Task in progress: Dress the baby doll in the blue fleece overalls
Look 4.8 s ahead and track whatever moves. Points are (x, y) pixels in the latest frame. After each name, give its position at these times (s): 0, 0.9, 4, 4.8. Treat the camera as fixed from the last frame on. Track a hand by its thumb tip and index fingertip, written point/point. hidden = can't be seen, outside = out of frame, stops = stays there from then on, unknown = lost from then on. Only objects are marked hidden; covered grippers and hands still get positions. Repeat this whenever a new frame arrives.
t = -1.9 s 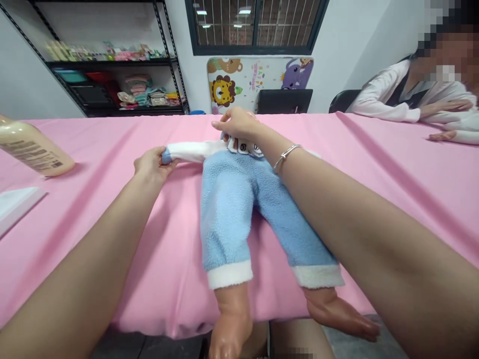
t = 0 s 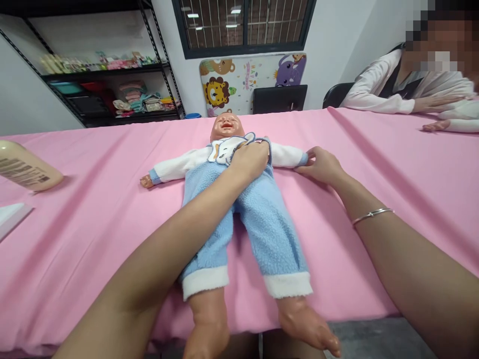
baby doll in a white top: (231, 184) (230, 183) (232, 174) (226, 174)
left hand: (262, 152)/(263, 148) (259, 149)/(262, 149) (270, 91)/(264, 82) (186, 153)/(179, 170)
right hand: (294, 168)/(305, 158) (302, 135)/(311, 121) (245, 150)/(245, 139) (269, 146)/(270, 145)

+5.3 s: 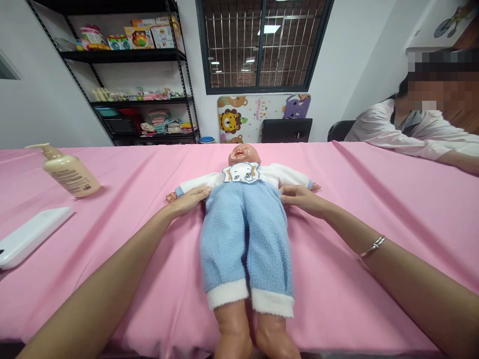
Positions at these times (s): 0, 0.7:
blue fleece overalls: (245, 217) (250, 207)
left hand: (213, 190)/(214, 197) (217, 183)/(217, 184)
right hand: (277, 198)/(281, 200) (268, 185)/(276, 190)

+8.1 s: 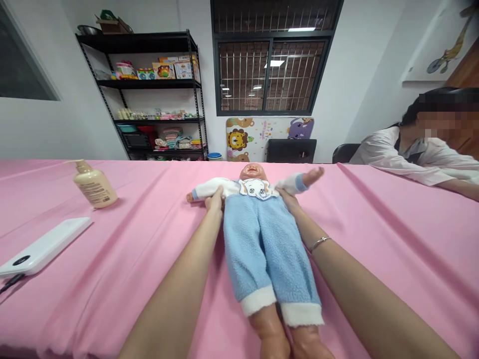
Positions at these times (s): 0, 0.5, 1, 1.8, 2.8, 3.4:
left hand: (223, 188)/(223, 192) (215, 195)/(207, 200) (225, 196)/(223, 205) (218, 194)/(220, 198) (219, 199)/(221, 201) (231, 187)/(232, 187)
right hand: (275, 187)/(276, 189) (295, 194)/(317, 194) (281, 202)/(283, 205) (237, 277)/(246, 280) (271, 190)/(271, 193) (262, 186)/(259, 187)

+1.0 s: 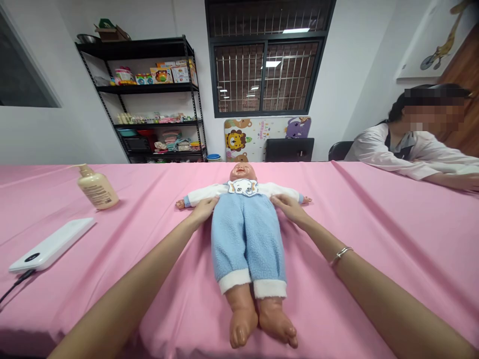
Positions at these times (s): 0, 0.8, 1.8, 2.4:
left hand: (220, 195)/(219, 204) (213, 193)/(216, 197) (215, 198)/(217, 200) (227, 187)/(228, 186)
right hand: (273, 199)/(275, 201) (229, 267)/(237, 269) (264, 188)/(265, 191) (257, 184)/(254, 186)

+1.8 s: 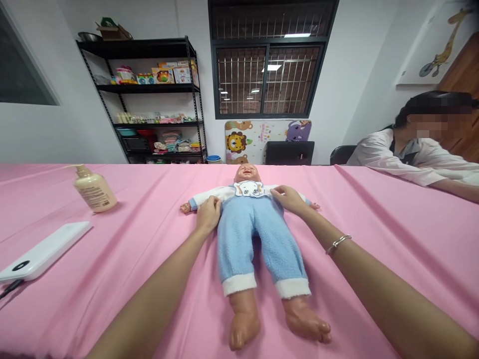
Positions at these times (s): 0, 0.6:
left hand: (219, 202)/(220, 204) (230, 190)/(231, 189)
right hand: (270, 192)/(270, 195) (261, 188)/(258, 189)

